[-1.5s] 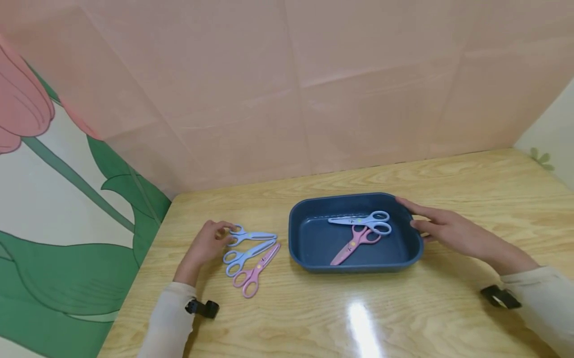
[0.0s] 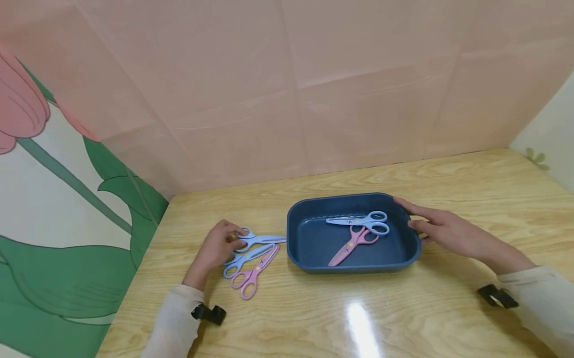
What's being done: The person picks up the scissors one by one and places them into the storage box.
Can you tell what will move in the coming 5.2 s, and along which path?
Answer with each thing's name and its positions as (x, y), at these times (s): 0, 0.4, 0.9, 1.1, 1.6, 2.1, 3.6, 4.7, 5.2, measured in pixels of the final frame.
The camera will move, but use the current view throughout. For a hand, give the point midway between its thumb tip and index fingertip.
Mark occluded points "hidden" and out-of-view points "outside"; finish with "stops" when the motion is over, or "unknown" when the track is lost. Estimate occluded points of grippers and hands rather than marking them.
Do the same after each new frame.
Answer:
light blue scissors: (257, 239) (260, 237) (263, 238) (262, 237) (262, 237) (263, 239) (260, 235) (256, 228) (254, 226)

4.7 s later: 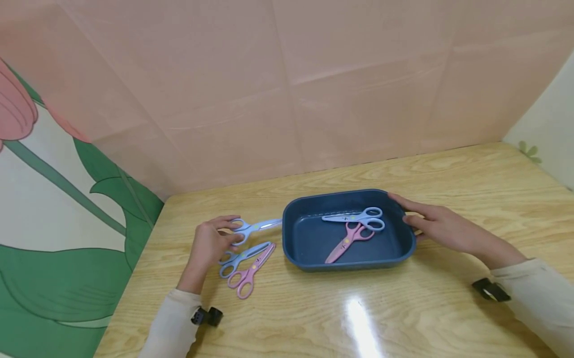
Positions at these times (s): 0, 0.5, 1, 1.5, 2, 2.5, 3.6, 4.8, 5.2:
light blue scissors: (251, 228) (250, 225) (247, 222) (257, 226) (264, 226) (270, 229) (283, 227) (298, 236) (321, 246)
left hand: (253, 232) (250, 230) (247, 228) (256, 231) (264, 231) (271, 232) (284, 230) (297, 235) (288, 229)

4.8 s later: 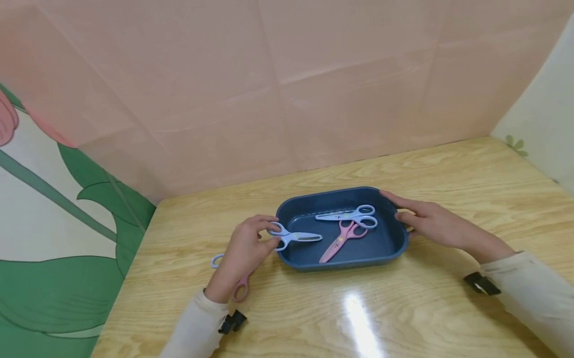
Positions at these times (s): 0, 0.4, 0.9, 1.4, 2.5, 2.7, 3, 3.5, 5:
light blue scissors: (292, 237) (315, 246) stops
light blue scissors: (224, 263) (224, 263) (224, 263) (224, 263) (236, 258) (235, 258) (238, 255) (238, 254) (248, 248)
left hand: (291, 236) (282, 230) (249, 245) (233, 277) (233, 267) (236, 265) (238, 262) (240, 259) (250, 248)

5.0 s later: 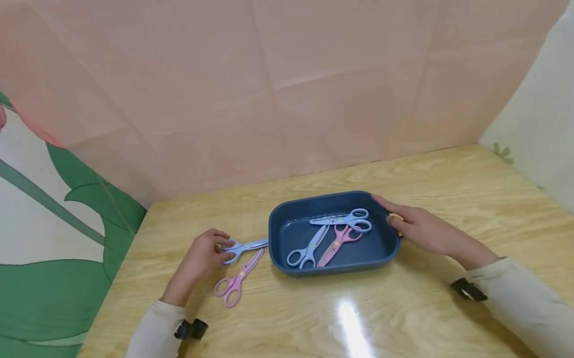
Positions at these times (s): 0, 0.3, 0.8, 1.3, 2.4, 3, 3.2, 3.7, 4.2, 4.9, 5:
light blue scissors: (243, 248) (245, 247) (244, 247) (244, 242) (244, 242) (244, 242) (245, 242) (244, 241) (239, 235) (234, 230) (233, 230)
left hand: (244, 252) (246, 251) (245, 250) (245, 245) (245, 244) (245, 244) (245, 244) (245, 244) (239, 237) (233, 234) (233, 233)

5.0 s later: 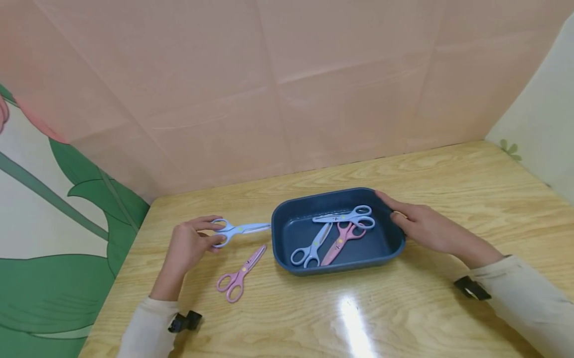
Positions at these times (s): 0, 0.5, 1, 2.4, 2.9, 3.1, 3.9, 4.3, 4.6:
light blue scissors: (236, 230) (232, 227) (240, 229) (257, 226) (262, 226) (263, 226) (275, 227) (282, 229) (284, 229)
left hand: (235, 233) (232, 231) (238, 232) (257, 230) (262, 230) (264, 230) (276, 229) (282, 229) (285, 229)

